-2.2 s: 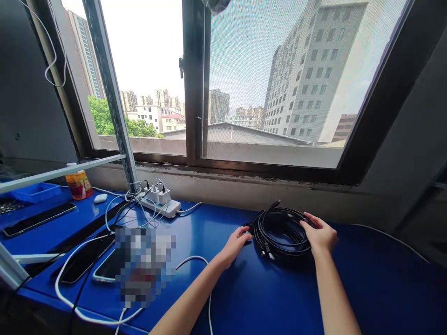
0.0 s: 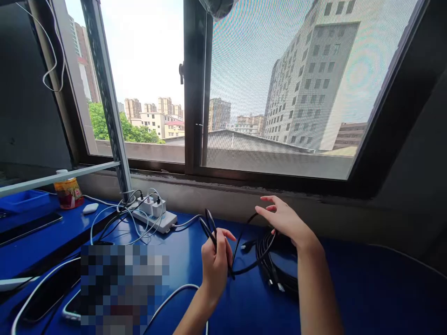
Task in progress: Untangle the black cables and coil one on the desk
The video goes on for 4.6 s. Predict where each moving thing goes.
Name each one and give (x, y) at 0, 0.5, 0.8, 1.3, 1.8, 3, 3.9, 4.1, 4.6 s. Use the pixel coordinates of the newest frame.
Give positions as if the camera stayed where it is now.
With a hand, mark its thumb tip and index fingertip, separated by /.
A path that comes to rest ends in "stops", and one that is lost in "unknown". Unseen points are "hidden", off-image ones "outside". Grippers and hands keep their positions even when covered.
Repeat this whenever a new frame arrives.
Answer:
black HDMI cable: (239, 249) (240, 242) (247, 239) (257, 237) (254, 242) (241, 249) (228, 256) (230, 261) (227, 258)
left hand: (224, 227)/(234, 243) (226, 234)/(236, 250) (234, 233)/(243, 252) (238, 235)/(245, 250) (226, 233)/(240, 261) (225, 231)/(226, 267) (217, 221)/(226, 253) (216, 222)/(223, 253) (211, 222)/(223, 251)
right hand: (255, 207)/(257, 200) (265, 205)/(262, 202) (272, 191)/(267, 186) (293, 181)/(288, 177) (301, 180)/(301, 179) (262, 186)/(256, 186) (204, 247)/(205, 217) (202, 255)/(211, 221) (224, 278)/(208, 222)

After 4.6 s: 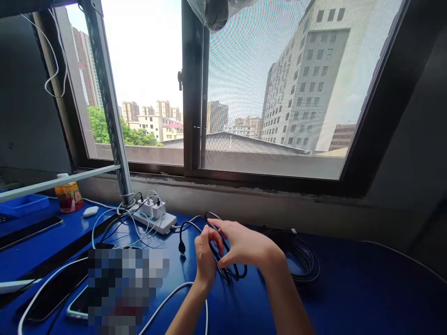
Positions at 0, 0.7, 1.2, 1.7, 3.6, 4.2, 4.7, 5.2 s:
black HDMI cable: (225, 255) (223, 255) (225, 255) (226, 259) (247, 290) (251, 287) (253, 275) (259, 260)
left hand: (210, 221)/(222, 248) (205, 219)/(217, 247) (212, 222)/(220, 243) (213, 229)/(215, 251) (255, 272)/(255, 246) (232, 243)/(237, 255) (229, 238)/(238, 255) unknown
right hand: (222, 273)/(207, 222) (221, 253)/(206, 212) (220, 236)/(210, 211) (213, 234)/(204, 213) (202, 228)/(197, 218) (226, 241)/(225, 246) (233, 198)/(217, 191) (267, 200)/(254, 197)

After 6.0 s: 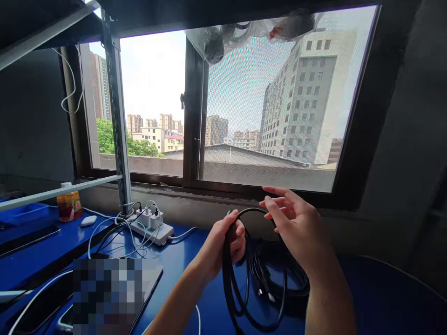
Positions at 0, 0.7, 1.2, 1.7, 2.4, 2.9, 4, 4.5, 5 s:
black HDMI cable: (250, 270) (226, 225) (242, 235) (247, 204) (243, 206) (227, 220) (212, 228) (222, 225) (224, 225)
left hand: (245, 209)/(238, 237) (248, 197)/(257, 198) (249, 196)/(268, 205) (190, 178)/(202, 180) (173, 169)/(184, 192) (173, 163)/(185, 195) (198, 170)/(209, 201) (215, 172)/(223, 205) (242, 180)/(241, 214)
right hand: (263, 197)/(259, 193) (242, 206)/(234, 224) (238, 199)/(234, 214) (317, 188)/(315, 194) (342, 179)/(326, 172) (295, 179)/(282, 177) (230, 200)/(228, 191) (230, 201)/(227, 189) (232, 204)/(224, 194)

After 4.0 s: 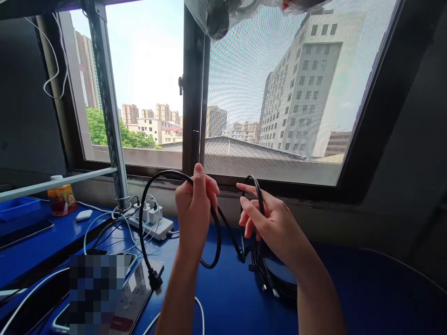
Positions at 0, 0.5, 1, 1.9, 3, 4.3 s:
black HDMI cable: (218, 228) (229, 225) (232, 225) (230, 233) (230, 233) (225, 218)
left hand: (202, 162)/(214, 198) (222, 164)/(231, 202) (254, 173)/(251, 212) (247, 181)/(247, 216) (248, 185)/(244, 215) (213, 163)/(224, 204)
right hand: (238, 196)/(233, 185) (238, 197)/(233, 183) (241, 201)/(230, 189) (241, 207)/(242, 224) (245, 210)/(245, 223) (231, 197)/(229, 180)

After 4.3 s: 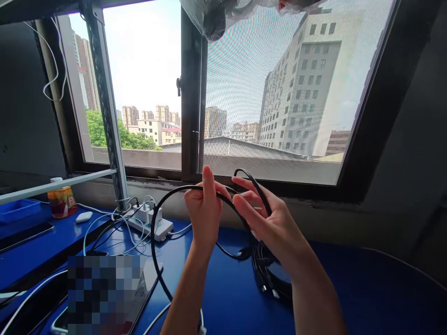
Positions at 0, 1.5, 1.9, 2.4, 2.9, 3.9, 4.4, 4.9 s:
black HDMI cable: (222, 219) (259, 200) (246, 213) (285, 203) (267, 192) (258, 200) (266, 200) (265, 201)
left hand: (210, 163)/(222, 204) (229, 173)/(216, 203) (224, 175)/(214, 203) (270, 211)/(278, 246) (245, 184)/(261, 194) (232, 175)/(229, 182) (238, 176)/(226, 175) (249, 184)/(224, 158)
right hand: (228, 198)/(227, 181) (271, 186)/(271, 178) (245, 194)/(243, 194) (279, 188)/(291, 173) (282, 183)/(287, 174) (266, 180)/(280, 159) (282, 175)/(293, 163) (283, 173)/(291, 171)

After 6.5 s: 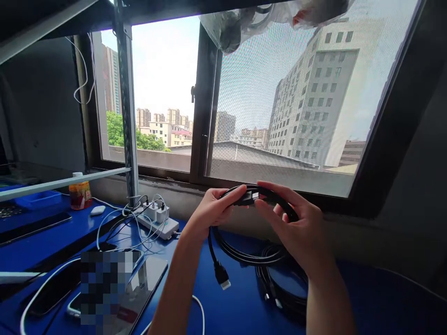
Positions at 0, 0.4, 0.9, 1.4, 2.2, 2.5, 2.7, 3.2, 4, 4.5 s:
black HDMI cable: (251, 225) (252, 252) (232, 253) (219, 259) (220, 259) (220, 259) (219, 260) stops
left hand: (250, 184)/(243, 210) (255, 199)/(247, 209) (219, 240)/(218, 240) (198, 250)/(204, 239) (201, 252)/(203, 243) (206, 254)/(203, 242) (206, 256)/(204, 244) (206, 255)/(205, 243) (231, 275)/(234, 276) (235, 278)/(235, 275)
right hand: (253, 198)/(253, 183) (247, 212)/(247, 208) (237, 222)/(239, 223) (225, 237)/(228, 234) (227, 256)/(221, 255) (237, 254)/(231, 255) (233, 259)/(227, 260) (236, 261)/(227, 260) (253, 257)/(251, 243) (254, 261)/(259, 259)

